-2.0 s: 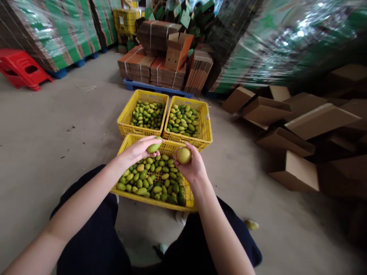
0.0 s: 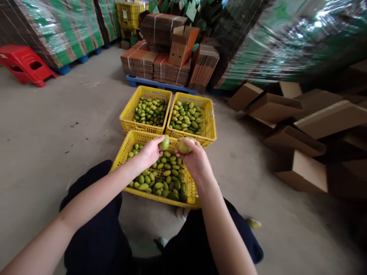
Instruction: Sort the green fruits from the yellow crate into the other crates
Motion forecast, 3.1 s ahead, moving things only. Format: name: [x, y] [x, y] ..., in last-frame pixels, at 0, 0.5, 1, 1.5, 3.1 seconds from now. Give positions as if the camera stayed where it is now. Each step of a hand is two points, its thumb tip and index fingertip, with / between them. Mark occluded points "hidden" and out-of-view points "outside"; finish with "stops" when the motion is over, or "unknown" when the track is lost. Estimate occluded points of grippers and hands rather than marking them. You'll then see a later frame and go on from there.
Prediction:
light green mango: [165, 143] [170, 133] [168, 132] [159, 141] [159, 141]
round yellowish mango: [185, 146] [188, 141] [185, 139] [182, 148] [179, 151]
left hand: [166, 136]/[169, 137] [172, 137]/[172, 124] [163, 130]/[170, 122] [159, 131]/[165, 122] [153, 128]/[165, 120]
right hand: [184, 139]/[187, 139] [177, 145]/[191, 134] [193, 139]/[190, 132] [188, 135]/[186, 136] [184, 138]/[182, 135]

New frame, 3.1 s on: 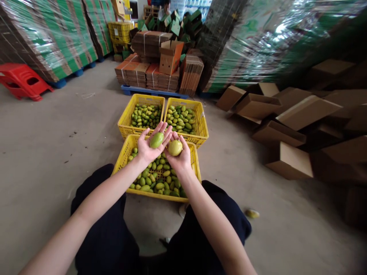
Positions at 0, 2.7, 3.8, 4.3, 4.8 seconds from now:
left hand: [151, 129]/[161, 121] [143, 180]/[144, 183] [148, 179]/[148, 169] [151, 179]/[148, 174] [150, 180]/[146, 179]
right hand: [178, 135]/[176, 133] [161, 187]/[162, 186] [152, 175]/[150, 171] [152, 172]/[153, 175] unknown

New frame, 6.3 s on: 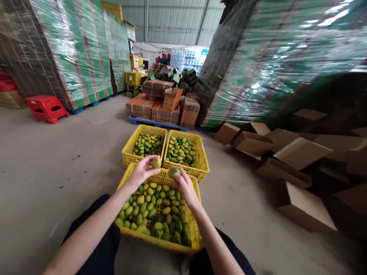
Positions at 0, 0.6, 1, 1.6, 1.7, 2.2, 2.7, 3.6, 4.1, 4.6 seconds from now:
small yellow-green mango: [156, 163] [164, 171] [167, 176] [158, 175] [157, 175] [156, 172] [158, 173] stops
dark green mango: [174, 173] [174, 174] [177, 177] [181, 174] [181, 173] [177, 173] [173, 180] [179, 184] stops
left hand: [162, 170]/[160, 158] [166, 175]/[167, 166] [167, 176]/[167, 170] [157, 170]/[166, 169] [157, 170]/[165, 170] [155, 164]/[162, 166] [157, 166]/[165, 168] [158, 172]/[163, 171] stops
right hand: [174, 172]/[170, 171] [169, 177]/[173, 169] [182, 166]/[176, 181] [188, 165]/[175, 174] [187, 165]/[176, 176] [181, 167]/[174, 170] [175, 170]/[168, 173] [171, 179]/[171, 185] [172, 178]/[174, 174] [170, 177]/[173, 173]

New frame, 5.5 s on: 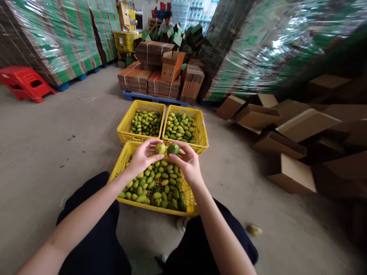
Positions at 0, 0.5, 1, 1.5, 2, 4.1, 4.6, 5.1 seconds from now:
small yellow-green mango: [160, 149] [150, 154] [151, 156] [151, 155] [151, 156] hidden hidden hidden
dark green mango: [173, 150] [173, 159] [173, 159] [172, 160] [170, 160] hidden hidden hidden
left hand: [164, 156]/[161, 142] [151, 146]/[156, 147] [150, 148]/[154, 141] [147, 146]/[152, 139] [147, 146]/[152, 142] [136, 191]/[136, 195] stops
right hand: [170, 155]/[172, 143] [175, 152]/[169, 146] [174, 150]/[173, 142] [174, 147]/[174, 145] [171, 149]/[171, 145] [162, 185]/[166, 184] [176, 163]/[177, 159] [161, 185]/[163, 183]

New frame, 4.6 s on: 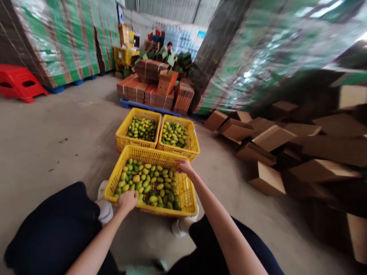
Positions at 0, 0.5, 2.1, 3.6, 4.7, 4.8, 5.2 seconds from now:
round dark green mango: hidden hidden [190, 185] [182, 184] [180, 150] stops
right hand: [174, 164]/[175, 161] [157, 187]/[159, 186] [189, 174]/[187, 178] [185, 171]/[179, 175] [173, 154]/[184, 146] [175, 154]/[185, 146] [176, 152]/[183, 144]

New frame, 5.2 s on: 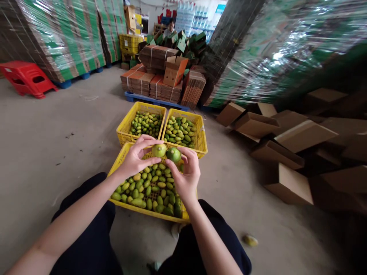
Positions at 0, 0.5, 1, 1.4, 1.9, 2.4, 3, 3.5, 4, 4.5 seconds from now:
round dark green mango: [174, 154] [173, 160] [172, 154] [173, 160] [170, 162] [173, 163] [164, 164] [157, 165] [160, 154] [159, 153]
pale yellow-green mango: [159, 150] [160, 157] [159, 149] [151, 154] [150, 153] [148, 158] [150, 166] [166, 163] [180, 153] [174, 156]
left hand: [160, 158]/[162, 143] [160, 150]/[161, 153] [157, 148]/[159, 141] [154, 144]/[157, 148] [149, 145]/[156, 146] [152, 147]/[154, 153] [150, 156]/[154, 153] [155, 158]/[160, 156] [167, 161]/[162, 147] [165, 162]/[163, 146]
right hand: [169, 159]/[178, 150] [175, 149]/[174, 155] [175, 153]/[177, 155] [174, 151]/[171, 158] [175, 148]/[169, 154] [174, 148]/[171, 157] [140, 167]/[150, 152] [171, 152]/[165, 155] [173, 157]/[179, 146] [168, 158]/[173, 149]

